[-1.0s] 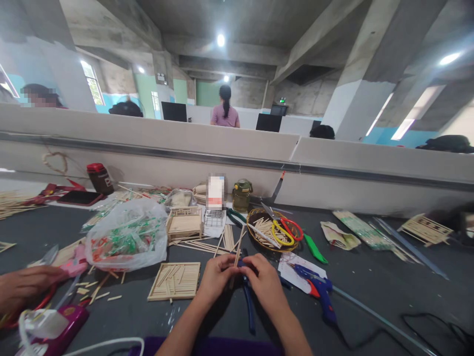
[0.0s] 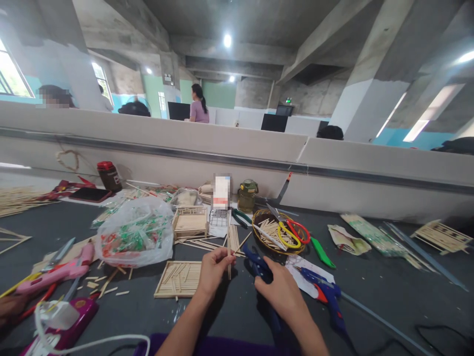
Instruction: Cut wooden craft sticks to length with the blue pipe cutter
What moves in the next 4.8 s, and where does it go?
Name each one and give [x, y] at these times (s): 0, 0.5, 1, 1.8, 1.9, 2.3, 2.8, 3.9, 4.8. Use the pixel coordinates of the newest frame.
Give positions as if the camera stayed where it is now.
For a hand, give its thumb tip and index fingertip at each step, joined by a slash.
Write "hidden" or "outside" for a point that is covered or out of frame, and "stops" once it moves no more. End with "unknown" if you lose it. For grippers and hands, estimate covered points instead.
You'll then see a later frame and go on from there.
thin wooden craft stick: [229, 245] [239, 243] [244, 242] [251, 247] [250, 247] [251, 249] [254, 249] [249, 247] [248, 247]
left hand: [237, 257]/[236, 256] [239, 262]/[241, 265] [240, 261]/[242, 260] [235, 264]/[244, 265] [233, 265]/[243, 263] [228, 266]/[242, 258] [234, 261]/[241, 257] [234, 260]/[236, 263] [235, 257]/[237, 267]
right hand: [260, 275]/[260, 258] [256, 267]/[257, 252] [265, 280]/[262, 253] [261, 284]/[255, 260] [261, 285]/[254, 260] [260, 286]/[255, 261] [260, 282]/[258, 269] [249, 276]/[250, 282] [250, 278]/[250, 283]

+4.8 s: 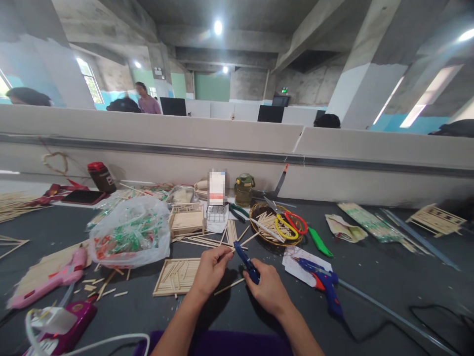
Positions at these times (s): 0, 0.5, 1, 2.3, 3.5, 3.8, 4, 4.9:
blue pipe cutter: [249, 266] [248, 266] [249, 268] [251, 270] [254, 291] stops
thin wooden craft stick: [245, 242] [245, 244] [245, 245] [234, 248] [248, 261] stops
left hand: [232, 253]/[234, 262] [234, 254]/[236, 261] [235, 255]/[237, 262] [229, 247]/[232, 253] [240, 265]/[243, 269] [240, 265]/[243, 268] [239, 265]/[242, 268] [241, 266]/[243, 274]
right hand: [247, 272]/[248, 277] [248, 274]/[249, 278] [248, 277]/[249, 280] [253, 282]/[253, 262] [254, 264]/[249, 254] [254, 264]/[250, 257] [254, 264]/[251, 259] [254, 265]/[250, 264]

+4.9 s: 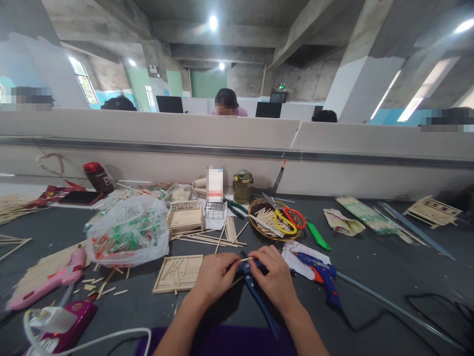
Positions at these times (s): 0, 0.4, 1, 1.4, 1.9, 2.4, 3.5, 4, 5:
blue pipe cutter: [253, 286] [253, 286] [253, 286] [253, 286] [251, 273] [249, 276] [247, 268] [250, 263] [253, 266]
thin wooden craft stick: [245, 259] [245, 259] [243, 259] [244, 258] [240, 245] [233, 245] [240, 244] [222, 235] [254, 252]
left hand: [240, 262]/[241, 269] [240, 262]/[239, 271] [237, 261]/[236, 271] [239, 260]/[237, 269] [229, 251]/[230, 264] [223, 246]/[226, 244] [238, 255]/[231, 272] [223, 240]/[223, 243] [234, 257]/[239, 256]
right hand: [252, 260]/[249, 259] [250, 260]/[248, 263] [249, 259]/[247, 264] [251, 259]/[247, 257] [251, 283]/[253, 254] [260, 289]/[251, 258] [247, 278]/[246, 244] [254, 276]/[247, 246] [256, 278]/[249, 245]

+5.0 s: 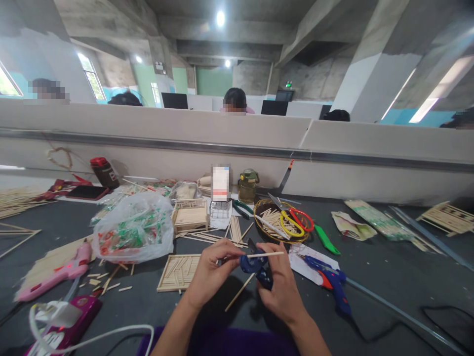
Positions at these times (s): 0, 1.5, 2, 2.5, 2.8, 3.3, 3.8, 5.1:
thin wooden craft stick: [262, 255] [265, 259] [265, 259] [262, 252] [260, 249] [255, 240] stops
left hand: [242, 259]/[246, 258] [235, 258]/[246, 260] [237, 258]/[247, 260] [241, 258]/[245, 260] [240, 257]/[243, 261] [241, 252]/[246, 256] [237, 250]/[243, 248] [237, 250]/[243, 247]

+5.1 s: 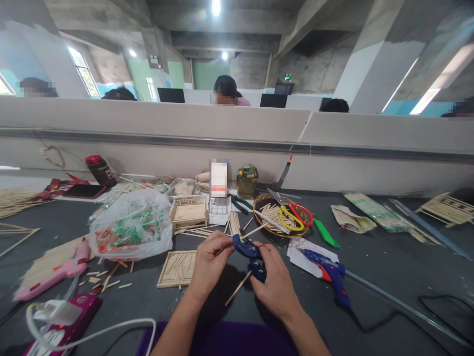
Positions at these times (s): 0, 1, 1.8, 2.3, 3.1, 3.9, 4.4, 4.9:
left hand: [235, 246]/[241, 243] [234, 246]/[239, 243] [228, 249]/[234, 248] [229, 246]/[236, 248] [231, 249]/[239, 256] [233, 247]/[241, 252] [234, 249]/[241, 255] [237, 250]/[243, 258]
right hand: [258, 274]/[252, 246] [257, 275]/[248, 251] [242, 267]/[243, 273] [244, 267]/[245, 274] [247, 273]/[246, 272] [245, 268]/[245, 275] [248, 273]/[247, 277] [250, 277]/[248, 278]

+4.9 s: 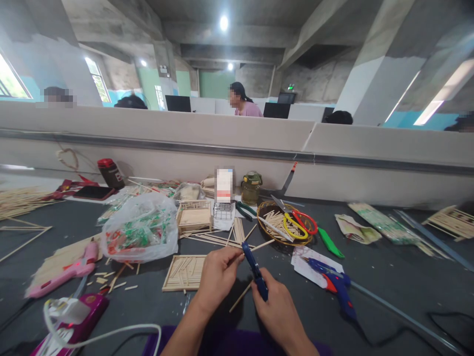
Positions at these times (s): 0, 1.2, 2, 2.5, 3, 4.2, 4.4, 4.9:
blue pipe cutter: [256, 271] [263, 284] [265, 281] [260, 272] [255, 267] [264, 278] [264, 276] [270, 266]
thin wooden craft stick: [261, 246] [269, 276] [271, 264] [265, 247] [259, 244] [271, 254] [270, 252] [226, 252]
thin wooden craft stick: [241, 296] [241, 296] [241, 296] [241, 296] [241, 296] [241, 296] [241, 296] [255, 278]
left hand: [243, 255]/[249, 264] [250, 264]/[254, 263] [250, 261]/[252, 262] [246, 257]/[250, 258] [243, 254]/[246, 257] [250, 262]/[258, 264] [250, 261]/[257, 260] [265, 272]/[264, 268]
right hand: [256, 283]/[253, 284] [267, 288]/[268, 262] [266, 289]/[260, 268] [256, 280]/[254, 284] [252, 276]/[252, 286] [267, 293]/[259, 266] [265, 292]/[259, 272] [262, 271]/[260, 274]

